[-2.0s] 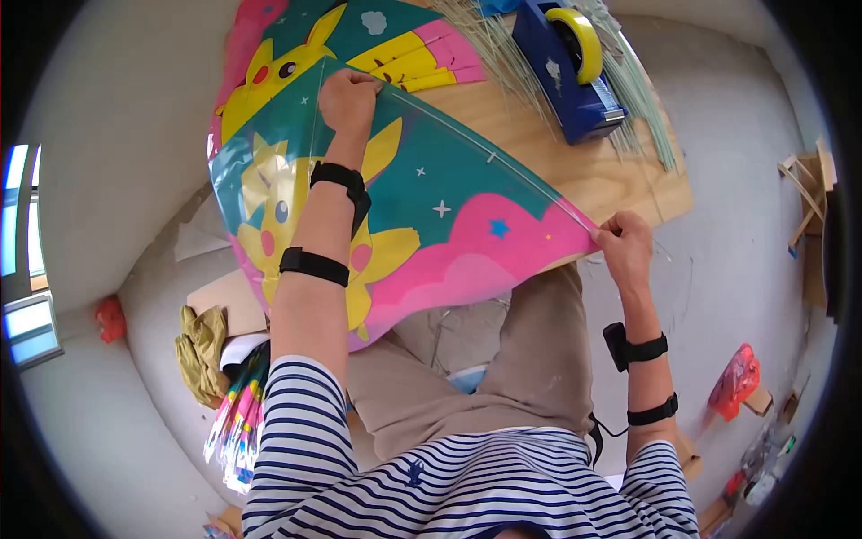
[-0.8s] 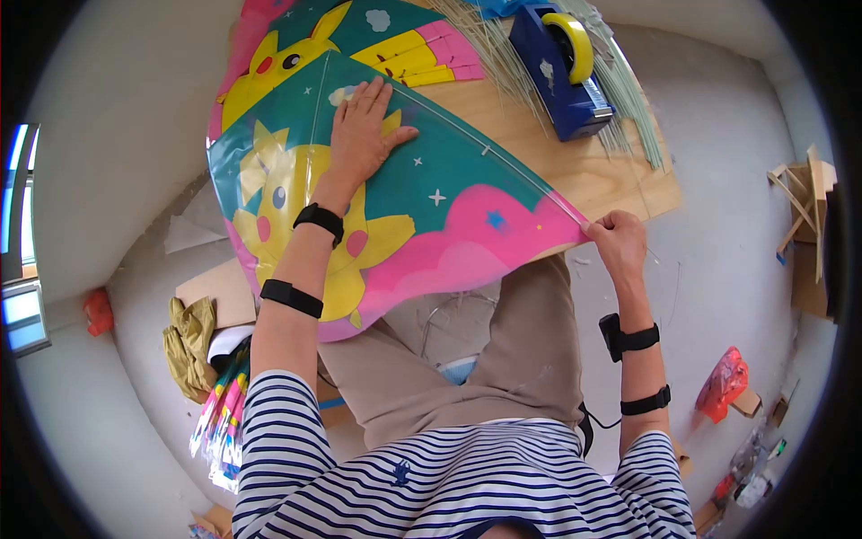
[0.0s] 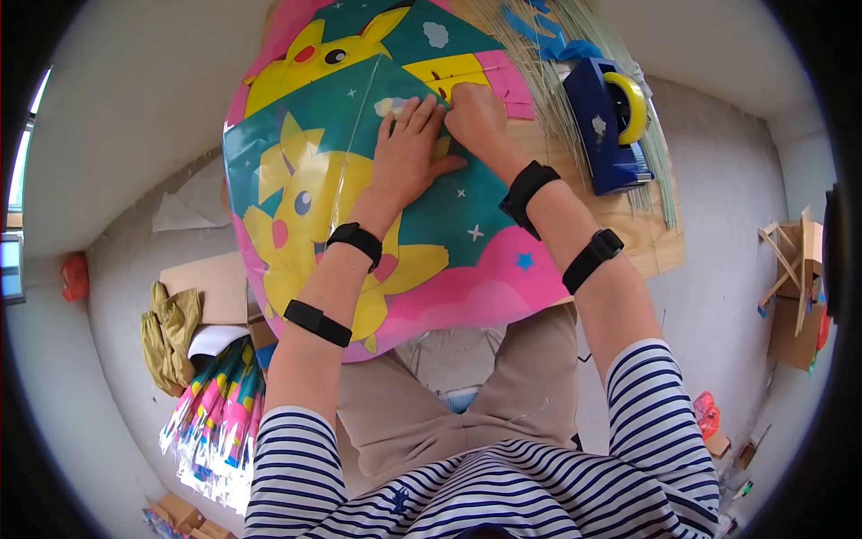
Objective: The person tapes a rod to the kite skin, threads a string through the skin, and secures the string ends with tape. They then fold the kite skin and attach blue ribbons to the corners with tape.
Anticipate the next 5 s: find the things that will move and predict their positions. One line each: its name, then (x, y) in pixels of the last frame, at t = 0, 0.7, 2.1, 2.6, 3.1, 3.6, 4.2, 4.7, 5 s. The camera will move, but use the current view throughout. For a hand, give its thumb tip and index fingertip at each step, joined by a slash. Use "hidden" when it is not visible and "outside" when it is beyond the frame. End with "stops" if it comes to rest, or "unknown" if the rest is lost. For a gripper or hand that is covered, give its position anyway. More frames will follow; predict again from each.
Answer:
teal and pink Pikachu kite skin: (370, 216) (387, 218) (394, 224) stops
thin white kite rod: (458, 119) (529, 188) stops
piece of clear tape: hidden hidden hidden (645, 189) (643, 188) (633, 199) (554, 207) (534, 197) (533, 194)
left hand: (455, 158)/(440, 107) (458, 150)/(448, 103) (512, 313)/(516, 291) (512, 357)/(517, 337) (520, 374)/(524, 356) (512, 379)/(516, 361) (517, 343)/(521, 321) (529, 295)/(528, 264) (537, 283)/(535, 252)
right hand: (457, 109)/(455, 109) (553, 186)/(550, 185) (640, 159)/(640, 164) (654, 195)/(645, 194) (649, 199)/(639, 197) (638, 202)/(636, 203) (563, 213)/(561, 212) (546, 188)/(539, 185) (544, 187)/(539, 184)

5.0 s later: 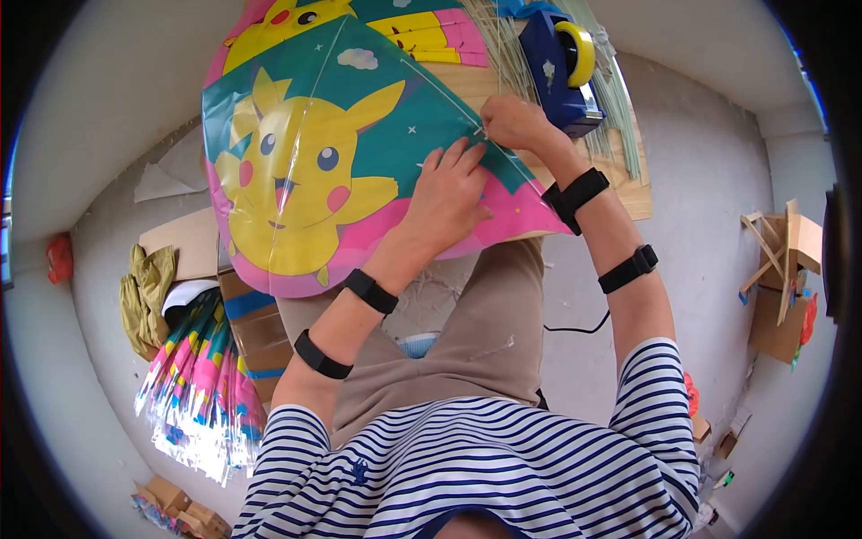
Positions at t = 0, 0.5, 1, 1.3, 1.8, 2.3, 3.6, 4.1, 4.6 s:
left hand: (484, 212)/(480, 181) (486, 209)/(481, 168) (484, 209)/(481, 171) (484, 209)/(482, 170) (483, 206)/(486, 162) (483, 211)/(482, 170) (484, 213)/(483, 171) (487, 213)/(475, 186) (483, 213)/(482, 175)
right hand: (493, 125)/(491, 124) (497, 128)/(497, 127) (495, 127)/(506, 135) (505, 126)/(507, 120) (489, 129)/(489, 127) (609, 104)/(615, 111) (599, 130)/(596, 136) (596, 136)/(592, 136) (585, 136)/(582, 139)

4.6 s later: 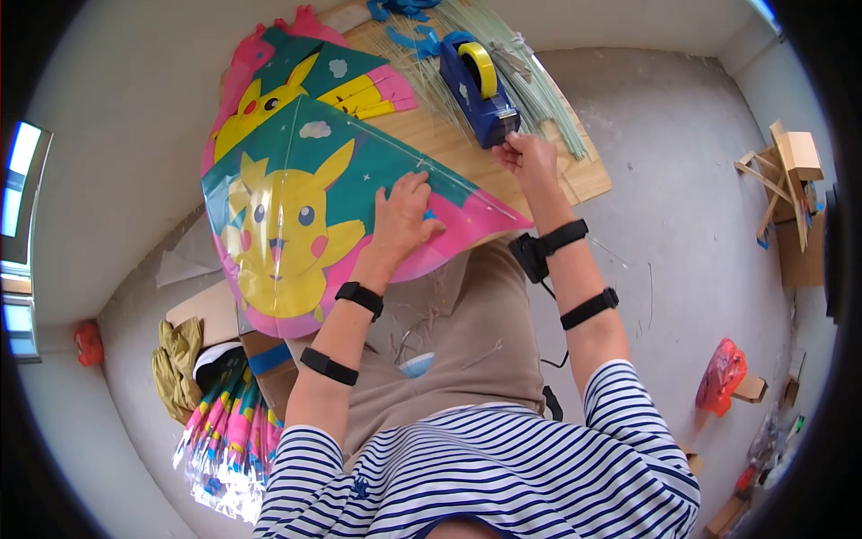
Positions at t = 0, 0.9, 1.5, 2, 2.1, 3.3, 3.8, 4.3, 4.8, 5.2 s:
thin white kite rod: (424, 160) (424, 160) (424, 160) (424, 160) (424, 160) (420, 157) (415, 155) (411, 149) (421, 156) (429, 159)
piece of clear tape: (509, 133) (412, 156) (412, 156) (416, 157) (413, 156) (415, 157) hidden hidden hidden hidden
left hand: (437, 229)/(426, 197) (405, 225)/(389, 206) (418, 216)/(402, 194) (423, 215)/(406, 188) (423, 216)/(406, 187) (423, 218)/(409, 184) (423, 218)/(409, 176) (423, 218)/(408, 183) (376, 253)/(363, 229) (320, 329)/(285, 290)
right hand: (509, 135)/(508, 138) (416, 149)/(421, 147) (416, 147)/(416, 146) (420, 150)/(422, 144) (416, 157)/(423, 154) (420, 154)/(419, 153) (415, 156)/(418, 153) (418, 152)/(422, 148) (431, 156)/(440, 150) (473, 201)/(485, 189)

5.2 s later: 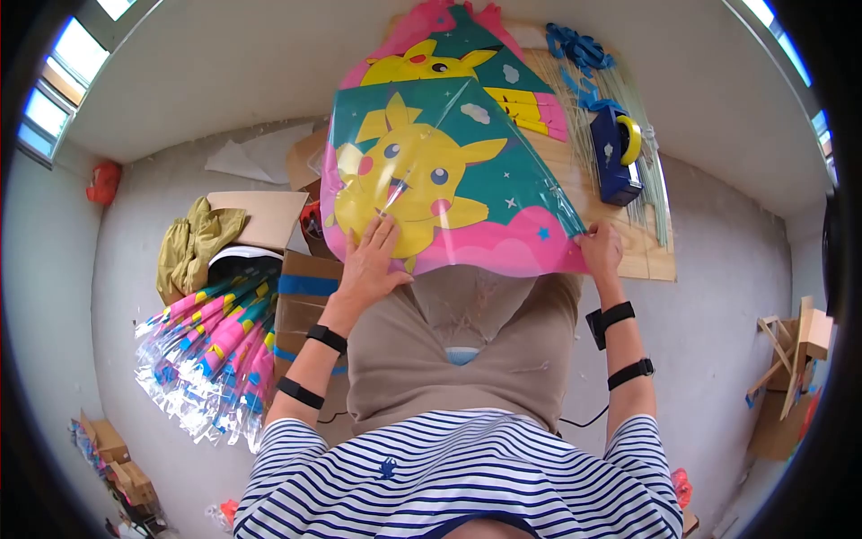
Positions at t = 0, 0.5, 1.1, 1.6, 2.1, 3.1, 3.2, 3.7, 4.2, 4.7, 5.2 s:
teal and pink Pikachu kite skin: (447, 186) (446, 186) (454, 186) (459, 197) (437, 180) (445, 161) (443, 161) (445, 170) (449, 172) (461, 170) (461, 172)
thin white kite rod: (555, 189) (551, 179) (560, 168) hidden hidden hidden hidden hidden hidden hidden hidden
left hand: (405, 279)/(395, 226) (408, 285)/(398, 228) (425, 290)/(414, 235) (583, 256)/(584, 215) (447, 259)/(453, 216) (495, 192)/(479, 167) (496, 198)/(481, 172) (455, 201)/(454, 181) (411, 153)/(405, 131) (465, 230)/(465, 193) (464, 229)/(465, 191)
right hand: (578, 238)/(591, 234) (581, 235)/(592, 233) (594, 221)/(598, 218) (546, 160)/(548, 154) (498, 148)/(493, 142) (527, 196)/(531, 176) (526, 198)/(528, 176) (528, 205)/(532, 182) (529, 210)/(536, 186) (553, 192)/(568, 179) (572, 168)/(575, 170)

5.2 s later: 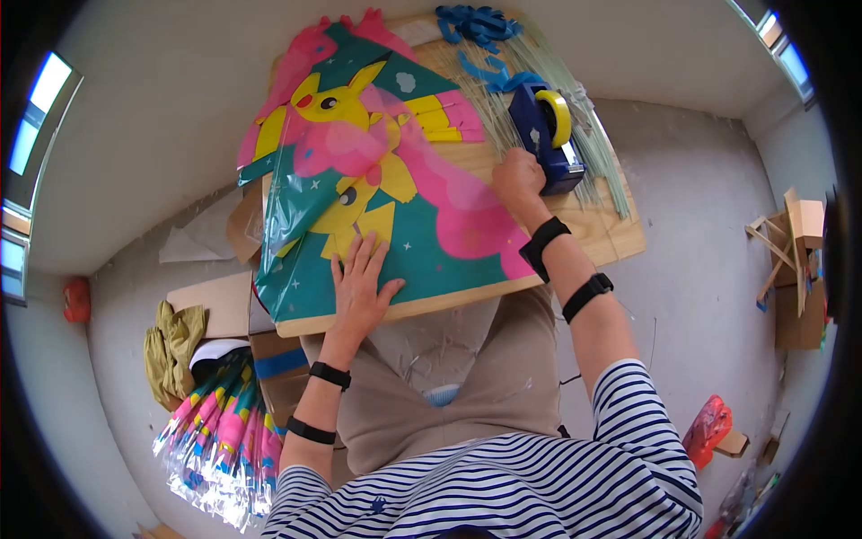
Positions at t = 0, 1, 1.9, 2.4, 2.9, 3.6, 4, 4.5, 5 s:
thin white kite rod: hidden (434, 276) (439, 282) (446, 281) stops
left hand: (396, 283)/(384, 244) (425, 278)/(427, 275) (429, 287)/(429, 283) (434, 282)/(435, 281) (441, 286)/(443, 285) stops
right hand: (500, 166)/(504, 166) (523, 274)/(521, 272) (534, 305)/(535, 287) (531, 307)/(533, 288) (518, 312)/(521, 283) (521, 298)/(532, 264) stops

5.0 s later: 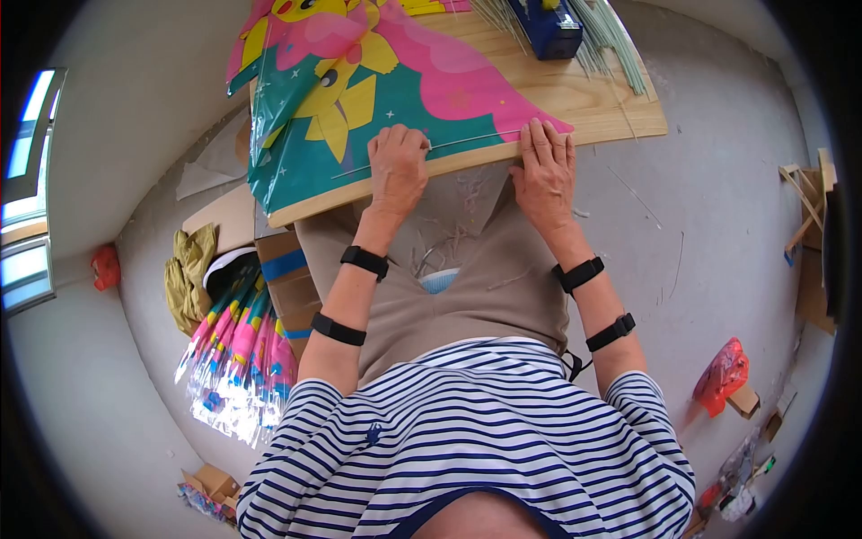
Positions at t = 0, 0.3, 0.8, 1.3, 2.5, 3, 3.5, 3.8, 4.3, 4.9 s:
thin white kite rod: (434, 147) (435, 147) (444, 144) (446, 146) (416, 149) stops
left hand: (423, 147)/(424, 146) (423, 147)/(425, 146) (423, 148)/(424, 146) (422, 148)/(425, 147) (319, 185)/(310, 165) (316, 185)/(308, 165) (313, 187)/(306, 168) (333, 197)/(328, 179) (336, 202)/(331, 187) (346, 205)/(337, 188)
right hand: (517, 170)/(527, 128) (518, 170)/(526, 127) (555, 155)/(567, 121) (544, 157)/(553, 125) (478, 182)/(474, 133) (474, 189)/(470, 141) (500, 150)/(506, 119) (506, 74)/(514, 72) (453, 30)/(457, 31) (427, 17)/(431, 20)

